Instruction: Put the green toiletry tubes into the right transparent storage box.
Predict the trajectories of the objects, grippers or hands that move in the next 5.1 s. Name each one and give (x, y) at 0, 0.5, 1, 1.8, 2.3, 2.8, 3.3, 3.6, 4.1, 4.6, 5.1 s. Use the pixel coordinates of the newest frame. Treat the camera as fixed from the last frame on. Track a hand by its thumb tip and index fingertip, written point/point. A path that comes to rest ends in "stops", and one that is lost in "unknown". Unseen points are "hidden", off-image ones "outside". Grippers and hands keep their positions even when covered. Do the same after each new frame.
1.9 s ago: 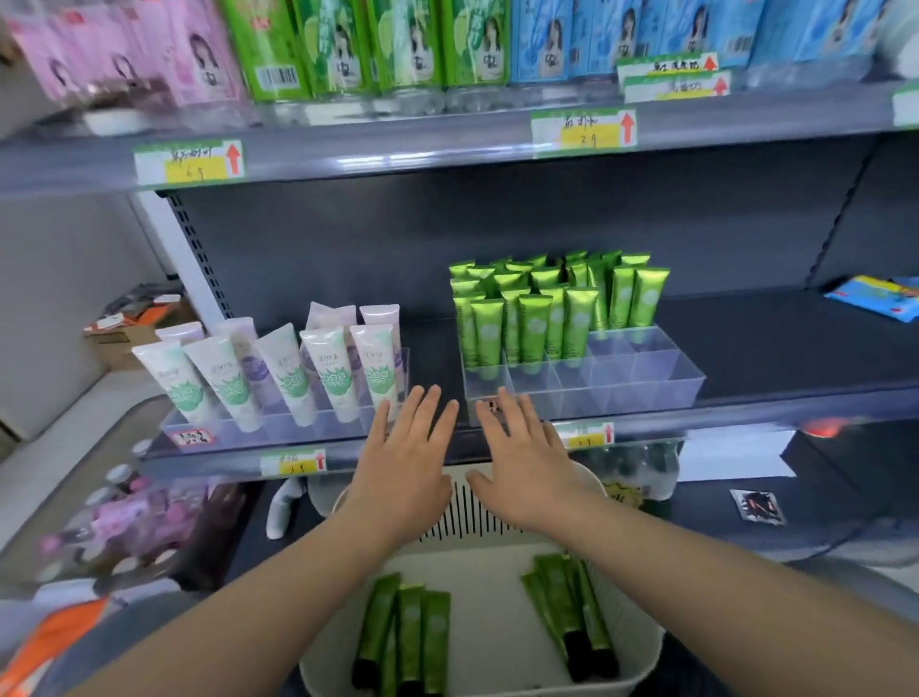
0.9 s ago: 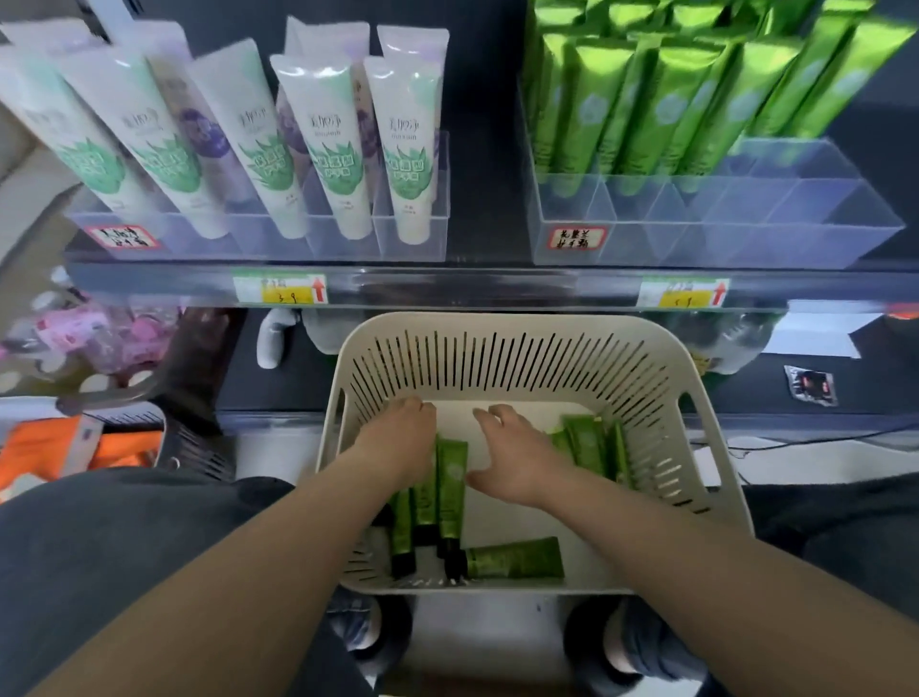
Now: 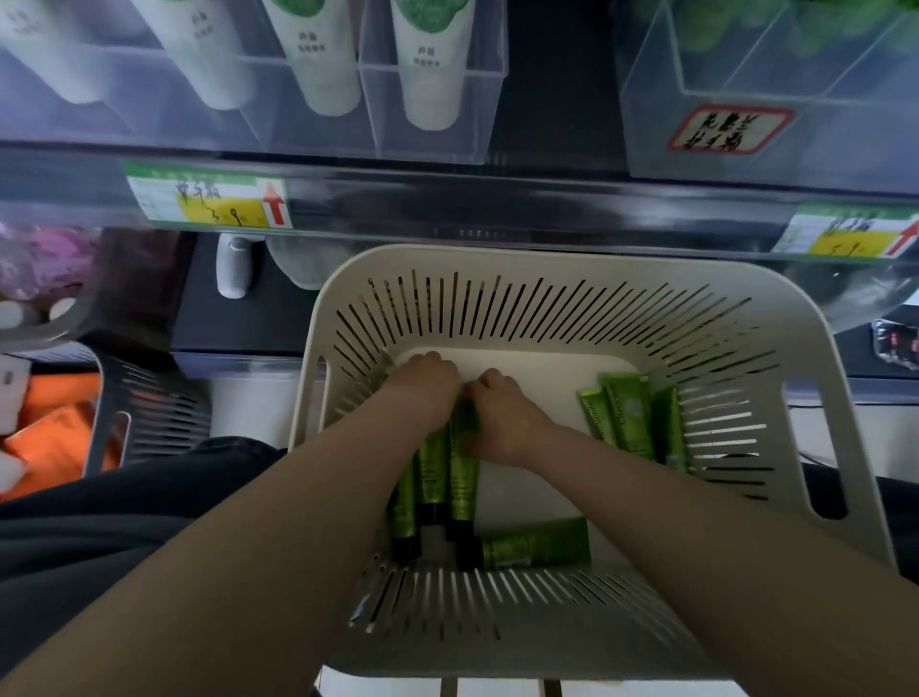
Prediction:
green tube with black cap: (432, 469) (430, 470) (433, 479) (435, 494) (454, 495) (539, 493) (814, 472) outside outside hidden outside
green tube with black cap: (462, 471) (460, 474) (464, 480) (477, 487) (501, 485) (597, 484) (830, 471) outside outside hidden outside
left hand: (437, 406)/(442, 376) (441, 397)/(446, 382) (440, 422)/(448, 385) (437, 420)/(438, 400) (450, 424)/(467, 416) (539, 387)/(557, 383) (811, 313)/(830, 306) outside unknown
right hand: (460, 444)/(463, 403) (459, 438)/(459, 405) (462, 451)/(466, 401) (482, 444)/(480, 418) (508, 443)/(495, 427) (609, 429)/(587, 408) (872, 373)/(825, 345) outside outside unknown

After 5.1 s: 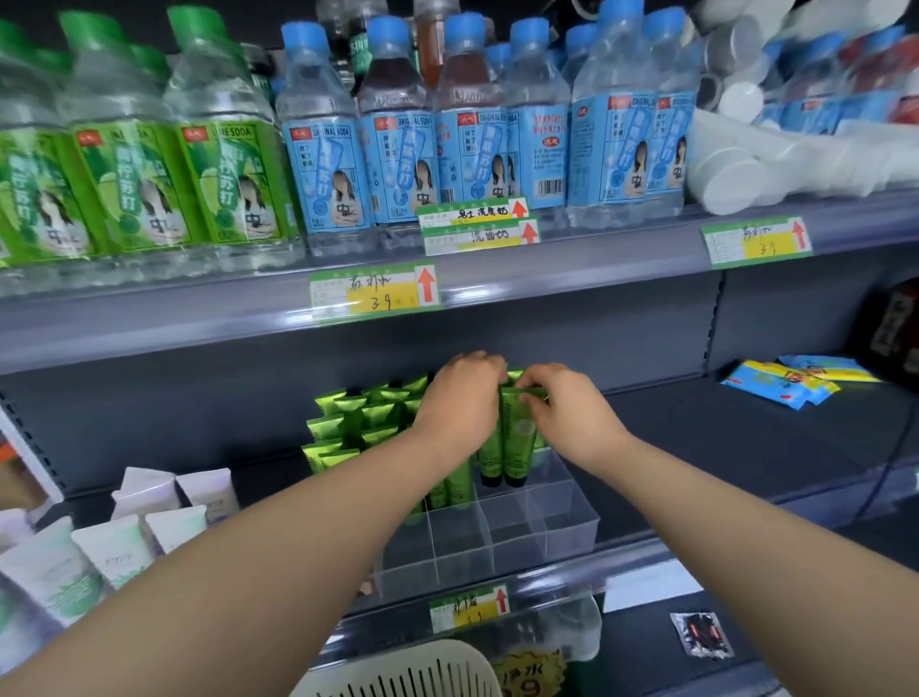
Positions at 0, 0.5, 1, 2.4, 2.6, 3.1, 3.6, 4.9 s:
green tube with black cap: (491, 443) (484, 432) (484, 435) hidden hidden (475, 459) stops
green tube with black cap: (517, 437) (503, 435) (500, 451) hidden hidden (498, 458) stops
left hand: (478, 383)/(502, 372) (475, 374)/(494, 368) (480, 376)/(495, 372) (457, 447)/(468, 401) (442, 468)/(450, 405) (355, 595)/(346, 496) outside/(270, 690) outside
right hand: (528, 391)/(515, 386) (512, 394)/(500, 391) (510, 412)/(497, 411) (473, 457)/(478, 400) (454, 479)/(466, 406) (355, 591)/(381, 485) outside/(301, 658) outside

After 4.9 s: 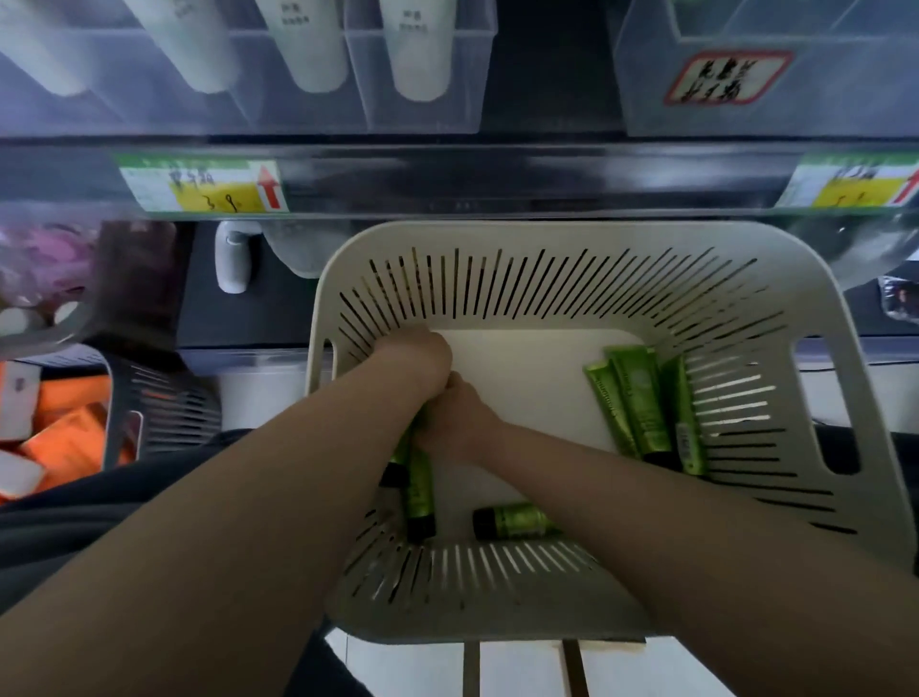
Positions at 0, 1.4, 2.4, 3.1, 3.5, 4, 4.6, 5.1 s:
green tube with black cap: (401, 448) (409, 463) (819, 424) hidden hidden hidden outside outside
green tube with black cap: (419, 486) (447, 473) (795, 397) outside hidden outside outside outside
left hand: (417, 368)/(412, 354) (436, 379)/(434, 376) (709, 247)/(731, 257) outside unknown
right hand: (418, 425)/(428, 434) (460, 420)/(449, 419) (783, 290)/(774, 292) outside unknown

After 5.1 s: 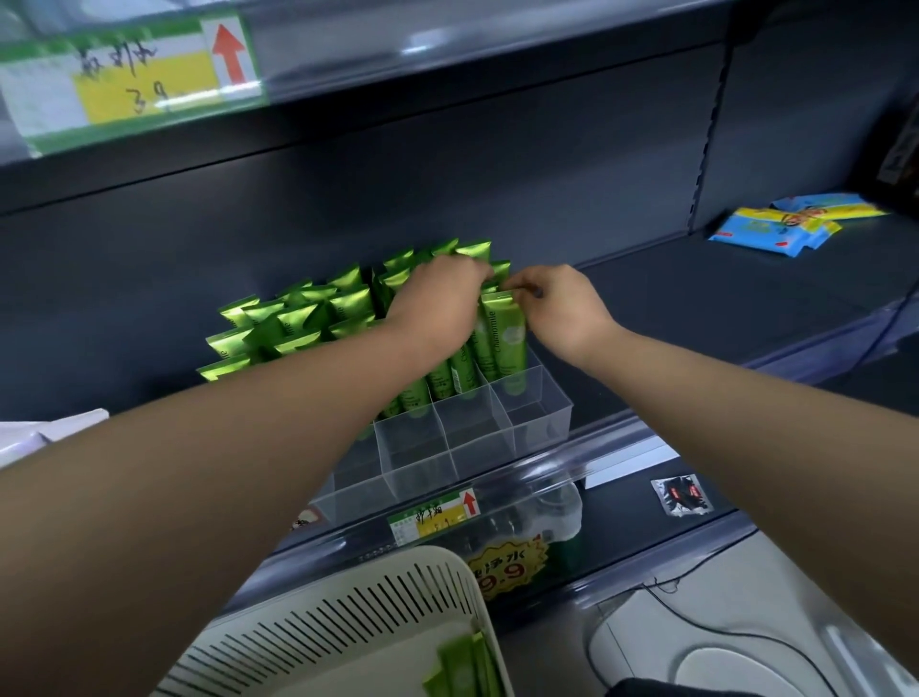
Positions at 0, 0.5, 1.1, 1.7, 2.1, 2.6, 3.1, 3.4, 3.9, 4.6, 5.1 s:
left hand: (453, 292)/(488, 273) (448, 331)/(461, 252) (372, 435)/(355, 316) (273, 625)/(236, 493) outside/(271, 592) outside/(346, 661) outside/(401, 678) outside/(423, 678) (428, 684)/(434, 668) outside/(427, 693) outside
right hand: (523, 285)/(500, 285) (482, 318)/(494, 248) (367, 435)/(388, 322) (261, 636)/(280, 491) outside/(315, 599) outside/(391, 642) (444, 682)/(441, 651) (458, 671)/(447, 630) (458, 692)/(452, 666) (454, 696)/(439, 653) outside

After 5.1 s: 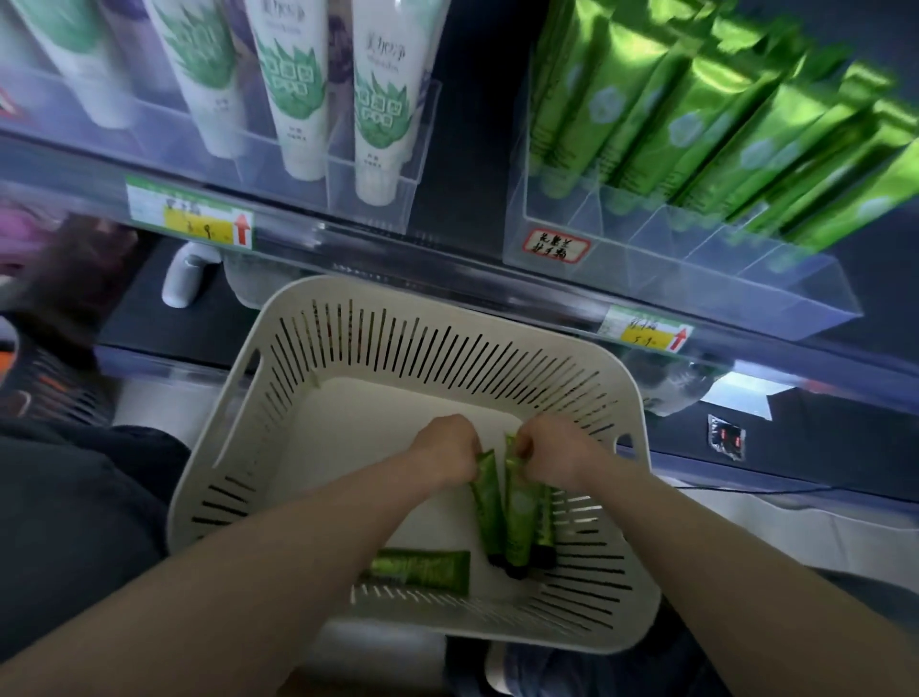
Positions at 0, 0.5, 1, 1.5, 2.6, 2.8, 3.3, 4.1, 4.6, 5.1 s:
green tube with black cap: (488, 506) (462, 475) (515, 420) (623, 279) (622, 109) (595, 129) (586, 133) (592, 118) stops
green tube with black cap: (520, 506) (508, 496) (555, 422) (655, 312) (662, 159) (641, 166) (630, 169) stops
left hand: (474, 471)/(472, 464) (455, 415)/(463, 417) (515, 341)/(527, 340) (613, 165)/(617, 181) outside/(647, 8) (613, 32)/(620, 30) (595, 58)/(619, 25) (678, 138)/outside (643, 287)/(705, 106) (516, 417)/(535, 298)
right hand: (523, 467)/(509, 454) (522, 462)/(520, 450) (590, 370)/(572, 355) (738, 206)/(693, 203) (757, 57)/(715, 51) (725, 72)/(687, 65) (689, 116)/(686, 56) (683, 180)/outside (643, 336)/(744, 163) (562, 451)/(608, 328)

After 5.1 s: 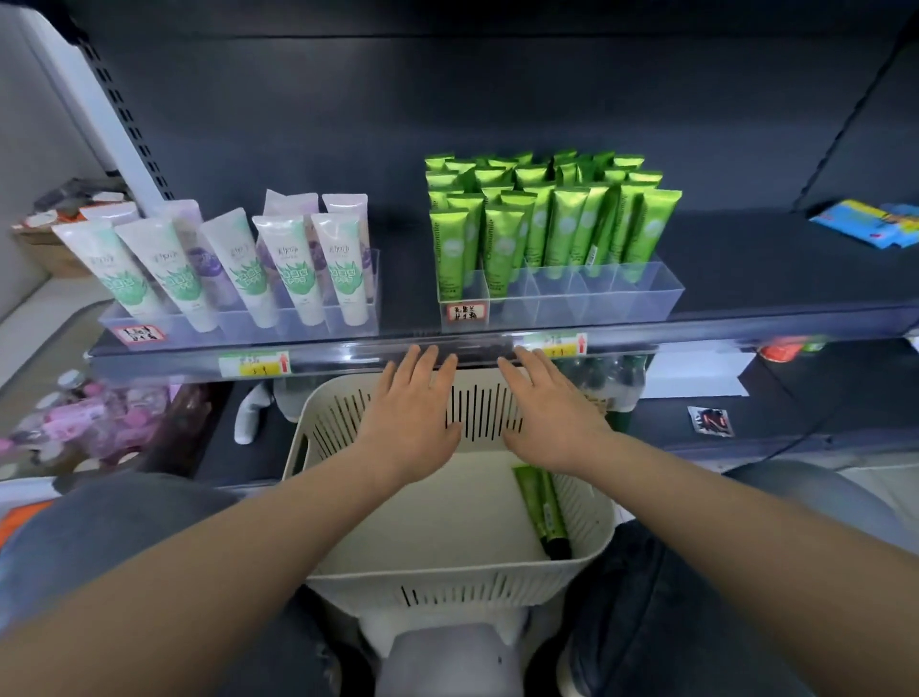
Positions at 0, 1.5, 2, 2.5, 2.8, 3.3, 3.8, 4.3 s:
green tube with black cap: hidden (484, 597) (458, 586) (435, 576) (440, 542) (434, 547) (467, 524) (447, 507)
green tube with black cap: (531, 503) (531, 503) (535, 510) (538, 517) (538, 516) (532, 512) (527, 496) (515, 478)
left hand: (463, 415)/(451, 343) (489, 560)/(485, 559) unknown
right hand: (498, 428)/(500, 347) (530, 466)/(524, 466) unknown

